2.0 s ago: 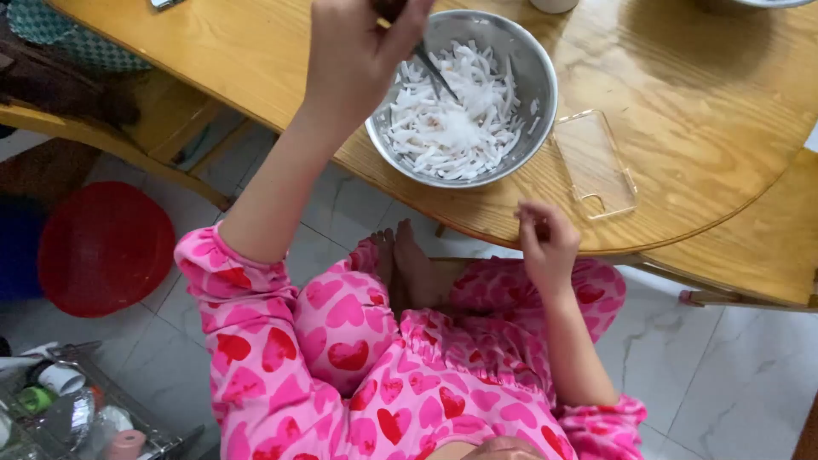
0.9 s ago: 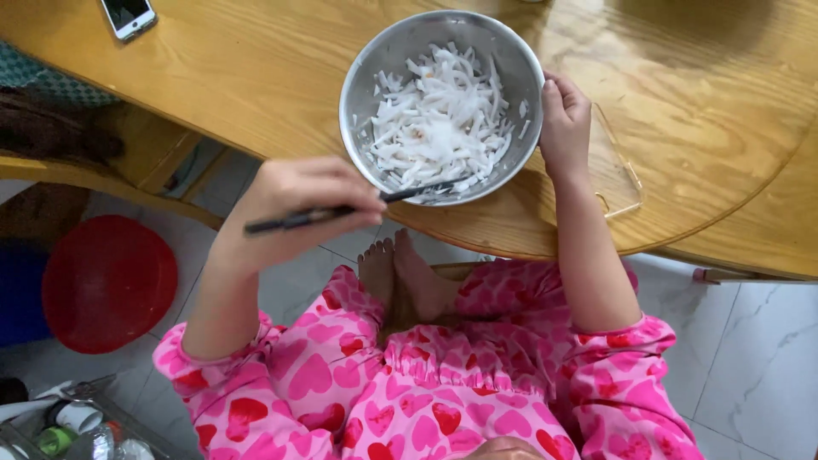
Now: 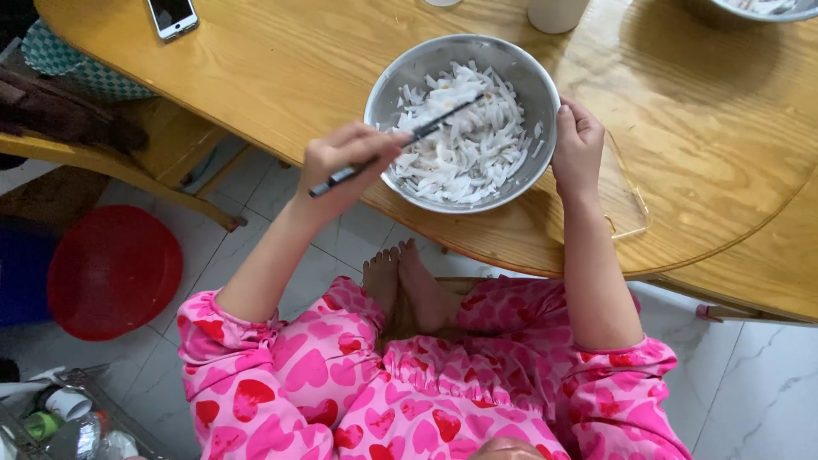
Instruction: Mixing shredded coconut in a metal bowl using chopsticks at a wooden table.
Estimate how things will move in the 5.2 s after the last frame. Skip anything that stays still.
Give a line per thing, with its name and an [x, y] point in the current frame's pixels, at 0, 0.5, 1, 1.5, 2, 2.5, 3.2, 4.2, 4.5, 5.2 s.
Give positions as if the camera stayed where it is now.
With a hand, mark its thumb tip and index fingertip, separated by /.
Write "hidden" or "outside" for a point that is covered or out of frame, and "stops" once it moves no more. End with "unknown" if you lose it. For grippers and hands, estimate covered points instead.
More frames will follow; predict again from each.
black chopstick: [394, 147] [329, 122] [367, 105] [456, 73] [379, 132] [405, 141] [361, 135] [371, 145] [357, 142] [429, 226]
black chopstick: [403, 141] [340, 105] [371, 90] [474, 73] [540, 98] [598, 114] [519, 93] [528, 80] [583, 85] [538, 112]
left hand: [396, 149]/[406, 138] [328, 93]/[334, 82] [362, 72]/[365, 51] [501, 64]/[496, 61] [398, 108]/[416, 131] [424, 123]/[424, 136] [346, 104]/[359, 74] [348, 126]/[369, 110] [337, 118]/[360, 115] [442, 234]/[459, 238]
right hand: [567, 107]/[551, 95] [561, 107]/[544, 95] [560, 121]/[543, 115] [503, 94]/outside [512, 82]/[526, 108] [590, 103]/[590, 123] [506, 73]/[505, 110] [530, 55]/[508, 94] [575, 60]/[567, 95] [520, 95]/[525, 127]

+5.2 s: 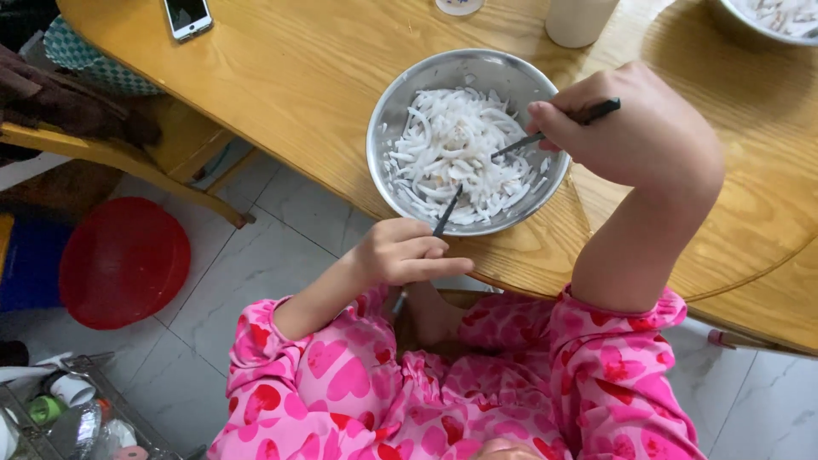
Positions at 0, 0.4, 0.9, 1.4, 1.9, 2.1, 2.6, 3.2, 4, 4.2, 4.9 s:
black chopstick: [432, 243] [391, 191] [366, 91] [421, 82] [391, 99] [390, 99] [415, 98] [392, 101] [368, 92] [368, 107] [418, 241]
black chopstick: [553, 130] [534, 116] [548, 91] [488, 91] [472, 100] [493, 91] [570, 72] [547, 73] [553, 53] [564, 63] [489, 140]
white shredded coconut: [460, 153] [465, 155] [461, 155] [451, 170] [442, 174] [449, 165] [461, 157] [459, 153] [458, 156] [453, 153] [441, 157]
left hand: [445, 251]/[464, 257] [393, 192]/[398, 171] [365, 53]/[384, 33] outside/[435, 24] [415, 16]/[404, 72] [413, 40]/[401, 93] [400, 96]/[412, 131] [385, 74]/[405, 117] [283, 22]/[312, 60] [294, 26]/[321, 77] [414, 268]/[403, 278]
right hand: [535, 112]/[539, 145] [526, 96]/[531, 133] [528, 61]/[530, 103] [451, 40]/[468, 106] [435, 69]/[465, 115] [461, 43]/[487, 109] [573, 21]/[575, 99] [521, 12]/[546, 87] outside/[558, 32] outside/[575, 54] [445, 59]/[474, 142]

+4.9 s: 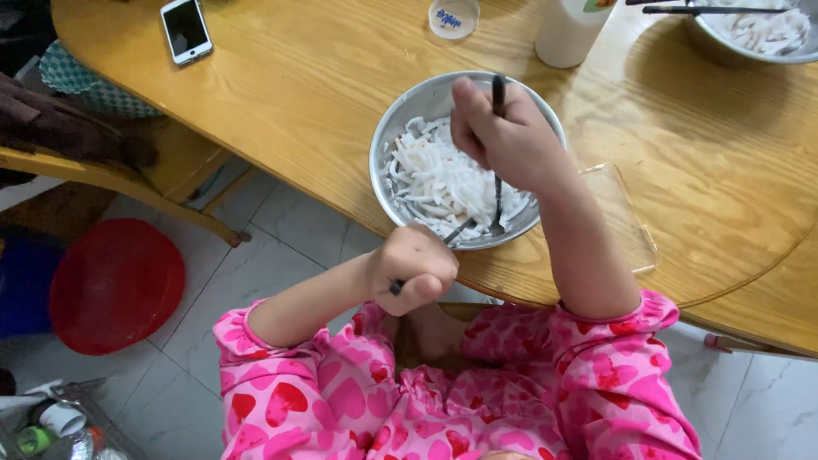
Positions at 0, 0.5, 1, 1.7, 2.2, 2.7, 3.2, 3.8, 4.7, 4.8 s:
black chopstick: [433, 253] [423, 207] [335, 158] [326, 140] [349, 150] [321, 132] [331, 139] [355, 129] [373, 115] [373, 119]
black chopstick: [497, 156] [517, 108] [590, 75] [555, 76] [524, 103] [590, 79] [546, 89] [573, 73] [567, 67] [563, 72]
left hand: [433, 279]/[418, 289] [423, 234]/[421, 248] [245, 127]/[296, 165] [250, 97]/[289, 141] [266, 90]/[296, 129] [198, 104]/[250, 127] [237, 99]/[274, 128] [256, 96]/[294, 124] [301, 65]/[326, 91] [295, 63]/[320, 92]
right hand: [455, 82]/[483, 157] [537, 29]/[497, 100] outside/[575, 66] outside/[532, 76] outside/[530, 65] outside/[600, 54] outside/[549, 51] outside/[580, 48] outside/[575, 41] outside/[572, 46]

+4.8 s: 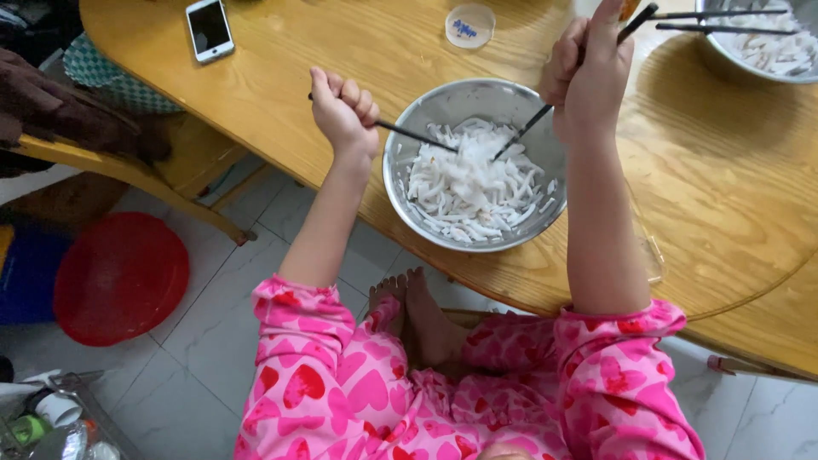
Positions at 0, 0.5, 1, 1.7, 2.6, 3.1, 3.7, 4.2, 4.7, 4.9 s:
black chopstick: [385, 125] [384, 199] [408, 203] [400, 144] [363, 163] [367, 141] [345, 138] [365, 139] [378, 205] [401, 214]
black chopstick: [569, 87] [530, 144] [477, 152] [553, 93] [558, 107] [573, 90] [587, 85] [581, 83] [596, 124] [549, 147]
white shredded coconut: [473, 179] [465, 172] [447, 179] [466, 168] [468, 175] [471, 175] [470, 175] [474, 173] [469, 165] [467, 166]
left hand: [313, 69]/[335, 97] [320, 171]/[348, 209] [399, 199]/[407, 228] [377, 162]/[391, 185] [298, 109]/[323, 136] [283, 106]/[318, 134] [254, 115]/[296, 137] [290, 97]/[317, 127] [284, 189]/[318, 228] [351, 203]/[371, 239]
right hand: outside/[578, 63] [544, 69]/[517, 151] [463, 86]/[462, 163] [599, 55]/[544, 100] [568, 38]/[561, 63] [630, 15]/[577, 59] [637, 19]/[581, 54] [636, 7]/[590, 51] [660, 58]/[575, 128] [569, 77]/[526, 163]

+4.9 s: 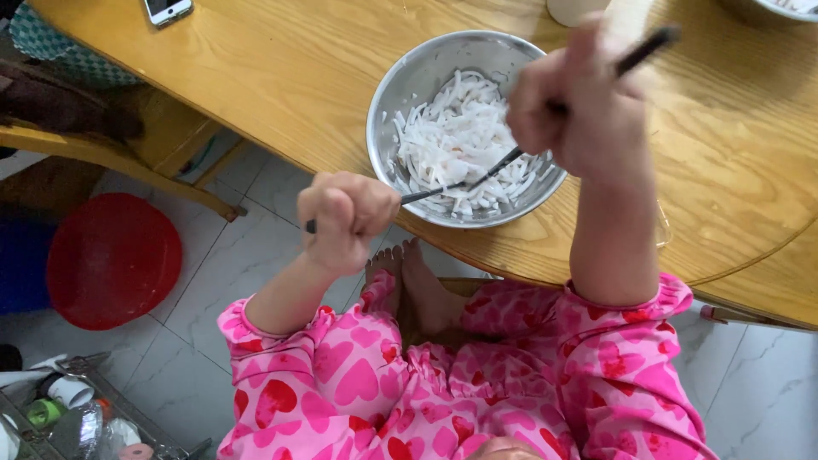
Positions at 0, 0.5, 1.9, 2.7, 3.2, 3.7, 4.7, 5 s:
black chopstick: [390, 203] [397, 174] [356, 137] [330, 100] [464, 93] [399, 131] [376, 123] [352, 101]
black chopstick: [562, 118] [505, 91] [530, 72] [580, 31] [602, 75] [526, 83] [577, 42] [581, 33]
white shredded coconut: [465, 144] [462, 151] [458, 139] [460, 144] [479, 160] [468, 154] [466, 151] [463, 148]
left hand: [330, 196]/[358, 232] [367, 198]/[390, 211] [271, 90]/[300, 123] [197, 66]/[251, 104] [468, 66]/[458, 116] [364, 104]/[375, 143] [320, 113]/[352, 144] [253, 59]/[293, 97]
right hand: [592, 28]/[533, 135] [524, 20]/[473, 97] outside/[539, 41] outside/[588, 6] outside/[585, 78] outside/[507, 84] outside/[579, 14] outside/[584, 5]

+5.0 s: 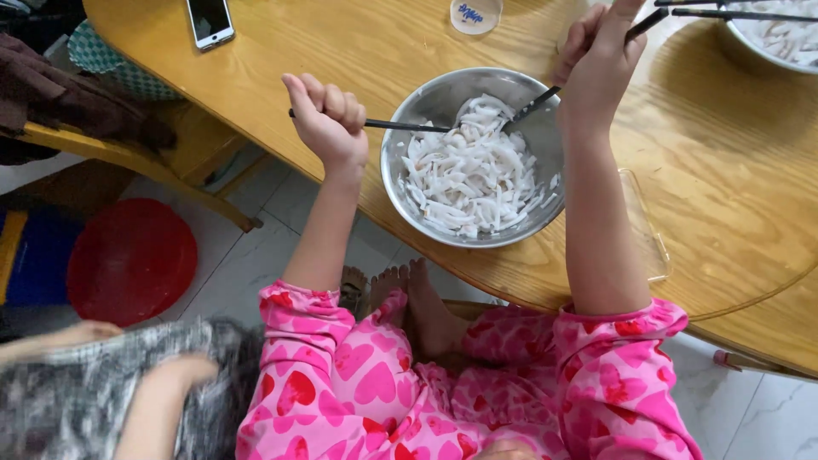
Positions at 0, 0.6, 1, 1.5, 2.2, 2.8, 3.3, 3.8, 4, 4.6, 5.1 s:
black chopstick: [371, 123] [372, 158] [376, 212] [419, 206] [380, 149] [369, 165] [348, 150] [377, 136] [377, 149] [413, 219] [378, 166]
black chopstick: [580, 74] [586, 101] [539, 138] [490, 156] [524, 115] [524, 112] [601, 91] [556, 82] [562, 100] [500, 135] [548, 107]
white shredded coconut: [469, 170] [458, 173] [451, 173] [458, 183] [464, 176] [463, 170] [464, 169] [473, 172] [468, 171] [455, 174] [455, 163]
left hand: [287, 82]/[319, 116] [299, 116]/[329, 155] [331, 204]/[350, 234] [392, 233]/[410, 241] [338, 146]/[369, 171] [277, 126]/[315, 150] [232, 154]/[284, 159] [293, 95]/[330, 120] [287, 105]/[328, 136] [397, 228]/[402, 252] [321, 169]/[359, 194]
right hand: outside/[584, 50] [649, 9]/[584, 79] [550, 67]/[529, 160] [472, 89]/[469, 159] [514, 45]/[499, 115] [551, 21]/[520, 91] [654, 19]/[593, 75] outside/[570, 55] [618, 6]/[582, 68] [495, 61]/[484, 140] [568, 51]/[535, 114]

